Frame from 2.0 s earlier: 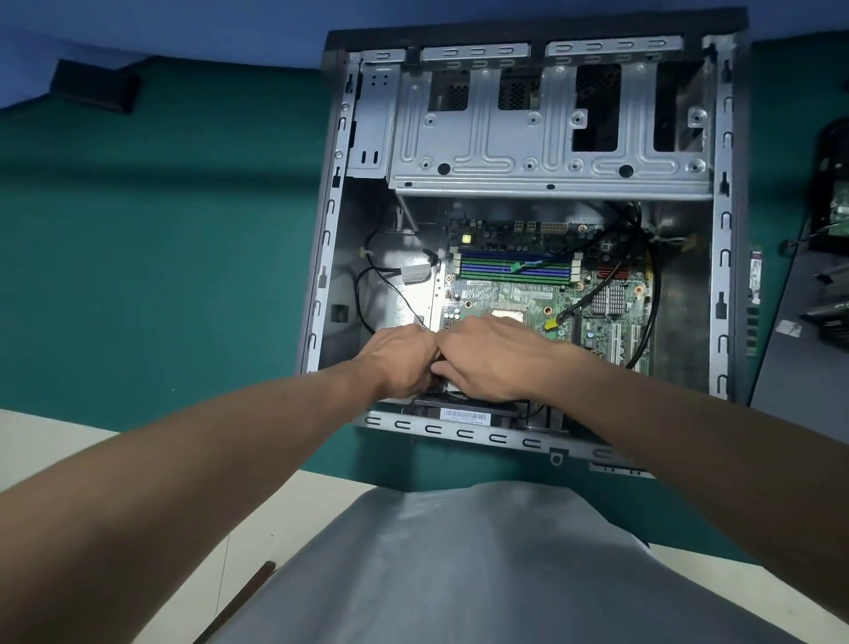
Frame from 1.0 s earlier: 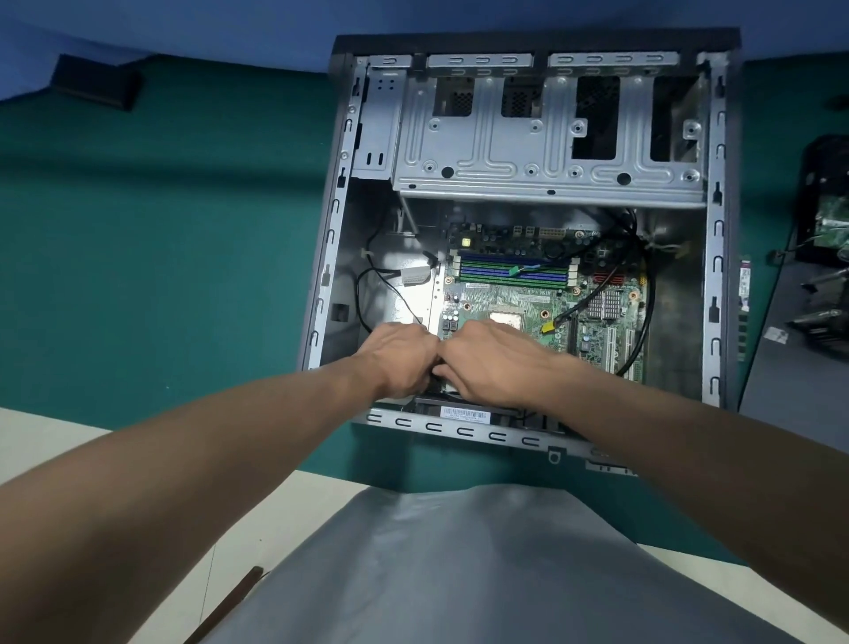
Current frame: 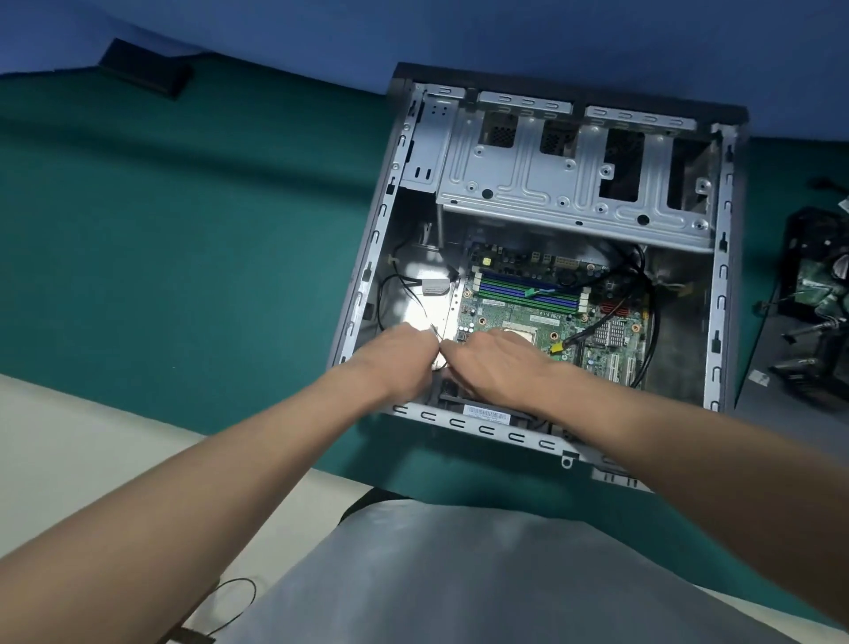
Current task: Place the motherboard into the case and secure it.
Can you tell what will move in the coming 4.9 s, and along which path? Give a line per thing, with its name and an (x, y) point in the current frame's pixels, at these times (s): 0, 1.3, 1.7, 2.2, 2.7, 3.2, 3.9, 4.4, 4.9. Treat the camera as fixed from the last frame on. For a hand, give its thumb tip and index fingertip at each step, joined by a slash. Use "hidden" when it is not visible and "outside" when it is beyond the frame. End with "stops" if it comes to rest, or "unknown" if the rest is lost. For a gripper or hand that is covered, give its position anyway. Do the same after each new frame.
left hand: (422, 365)/(421, 369) (393, 320)/(388, 326) (394, 319)/(388, 323) (396, 318)/(391, 323) (393, 321)/(387, 328) (394, 321)/(388, 329) (396, 320)/(392, 324) (397, 321)/(391, 327) (398, 327)/(390, 331)
right hand: (447, 356)/(461, 357) (417, 343)/(449, 358) (422, 345)/(457, 366) (430, 346)/(435, 352) (431, 352)/(452, 358) (443, 351)/(446, 353) (426, 357)/(455, 360) (435, 370)/(450, 376) (437, 365)/(455, 373)

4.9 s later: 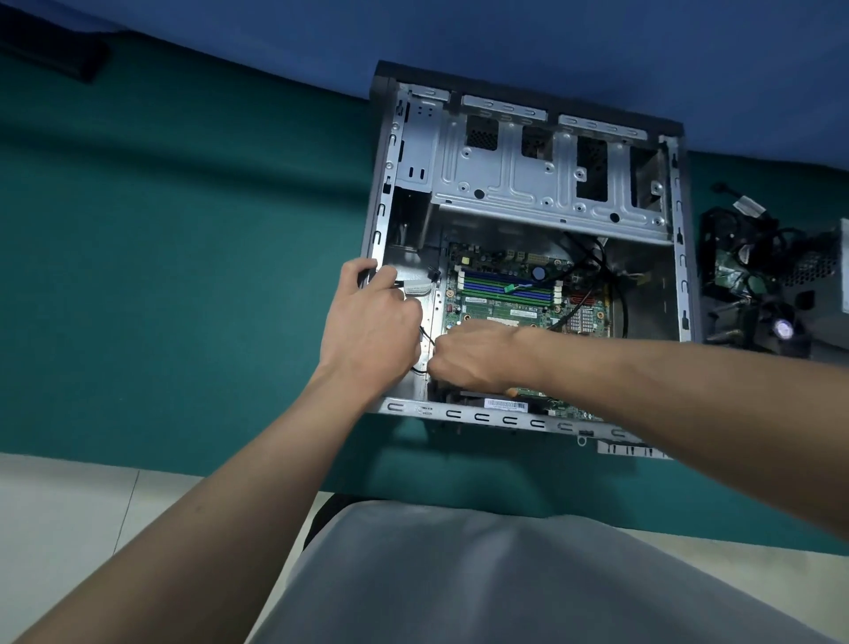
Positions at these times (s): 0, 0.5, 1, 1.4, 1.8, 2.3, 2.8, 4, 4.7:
slim silver screwdriver: hidden (594, 298) (744, 328) (654, 357) (638, 355) (780, 274) (672, 274) (556, 291) (595, 304)
black cable with orange connector: (625, 315) (625, 315) (625, 315) (625, 315) (625, 315) (625, 315) (625, 315) (532, 358) (518, 343)
left hand: (400, 329)/(392, 334) (527, 343)/(514, 349) (723, 325)/(677, 338) (716, 328)/(677, 344) (718, 330)/(673, 344) (702, 282)/(732, 274) (616, 276)/(644, 266) (549, 293)/(561, 289) (573, 407)/(580, 409)
right hand: (439, 364)/(460, 371) (605, 313)/(618, 314) (714, 346)/(724, 346) (661, 375)/(657, 383) (658, 376)/(645, 380) (720, 282)/(728, 275) (616, 280)/(625, 275) (561, 302)/(565, 301) (611, 307)/(623, 309)

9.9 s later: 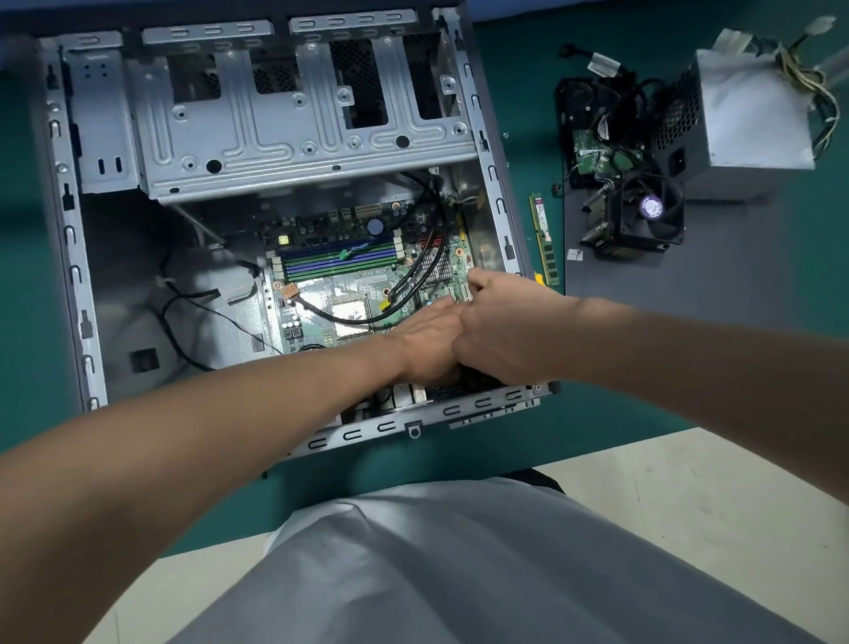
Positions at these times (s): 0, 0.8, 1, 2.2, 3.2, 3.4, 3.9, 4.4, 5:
left hand: (460, 337)/(474, 330) (447, 337)/(457, 341) (464, 345)/(460, 351) (453, 351)/(450, 352) (475, 352)/(462, 351) (471, 343)/(461, 349) (477, 341)/(461, 349) (480, 343)/(461, 351) (476, 352)/(460, 353)
right hand: (471, 348)/(499, 352) (467, 327)/(487, 342) (482, 340)/(500, 351) (465, 331)/(491, 344) (464, 341)/(488, 348) (460, 340)/(487, 344) (462, 343)/(483, 346) (458, 344)/(483, 349) (456, 332)/(484, 341)

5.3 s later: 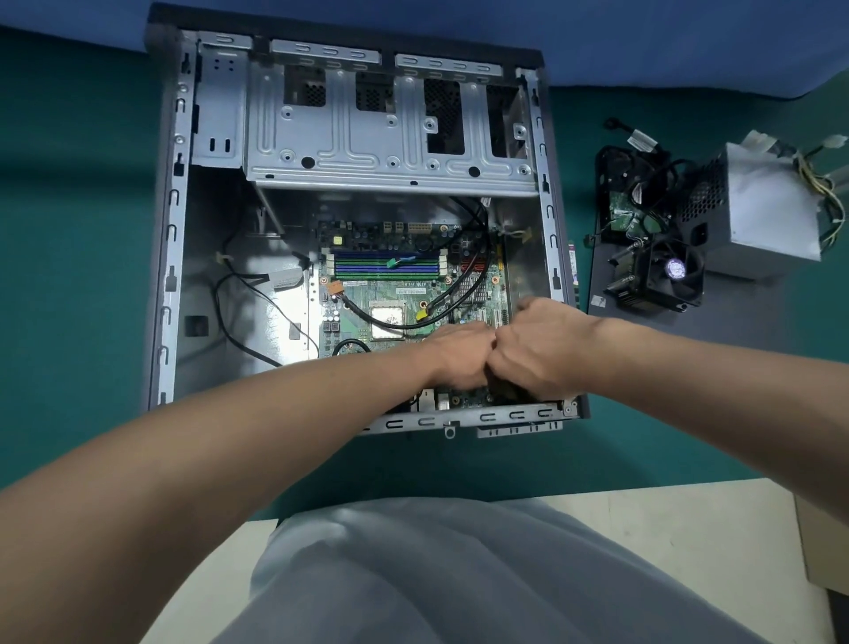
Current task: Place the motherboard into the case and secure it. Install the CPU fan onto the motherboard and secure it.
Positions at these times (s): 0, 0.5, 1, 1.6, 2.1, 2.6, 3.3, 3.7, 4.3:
slim silver screwdriver: hidden hidden hidden hidden hidden (533, 308) (551, 326) (557, 332) (557, 332)
black CPU fan with heatsink: (666, 274) (666, 274) (666, 274) (666, 274) (666, 274) (666, 274) (666, 274) (665, 285) (680, 228)
left hand: (499, 363)/(489, 365) (503, 361)/(488, 366) (497, 360)/(490, 362) (510, 368)/(488, 375) (502, 363)/(491, 370) (492, 358)/(483, 359) (572, 308)/(542, 228) (560, 304)/(538, 227) (581, 271)/(542, 225)
right hand: (502, 360)/(520, 365) (498, 353)/(515, 357) (509, 365)/(519, 369) (491, 358)/(515, 363) (509, 376)/(523, 372) (545, 304)/(597, 320) (570, 355)/(563, 356) (621, 282)/(658, 233) (664, 263)/(727, 183)

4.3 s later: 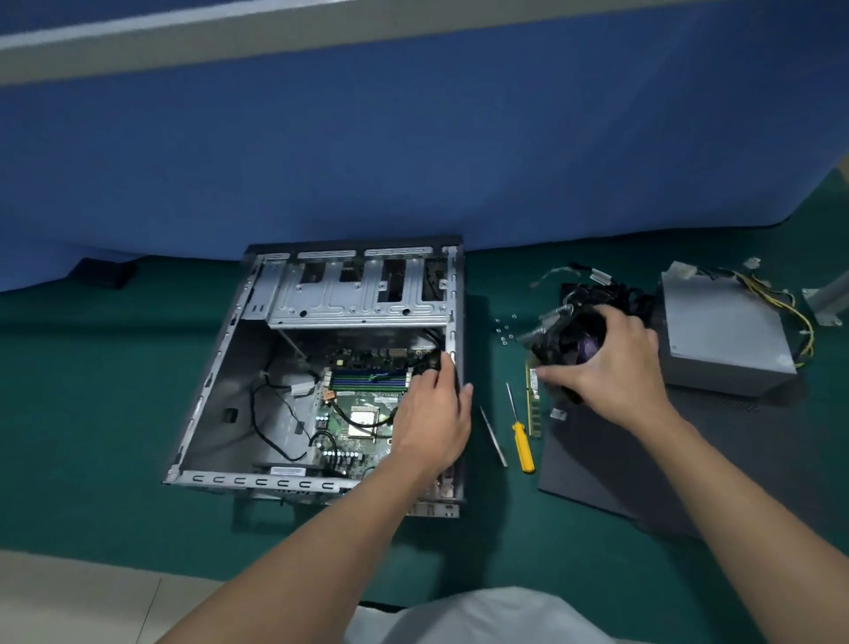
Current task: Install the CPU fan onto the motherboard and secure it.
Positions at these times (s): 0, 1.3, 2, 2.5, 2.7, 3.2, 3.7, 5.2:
black CPU fan with heatsink: (574, 343) (417, 392) (400, 416) (365, 386) (360, 405) (366, 415) stops
black cable with orange connector: (378, 425) (389, 409) (356, 337) (343, 319) (344, 321) (347, 374) stops
left hand: (465, 376)/(442, 344) (390, 419)/(390, 397) (331, 335)/(329, 344) (318, 314)/(315, 325) (318, 315)/(315, 326) (286, 427)/(282, 417) (265, 451)/(301, 455) (295, 390)/(292, 359)
right hand: (533, 369)/(594, 305) (363, 403)/(422, 349) (345, 433)/(396, 362) (329, 413)/(349, 345) (326, 437)/(341, 372) (324, 443)/(343, 381) (326, 446)/(345, 387) (303, 386)/(317, 347)

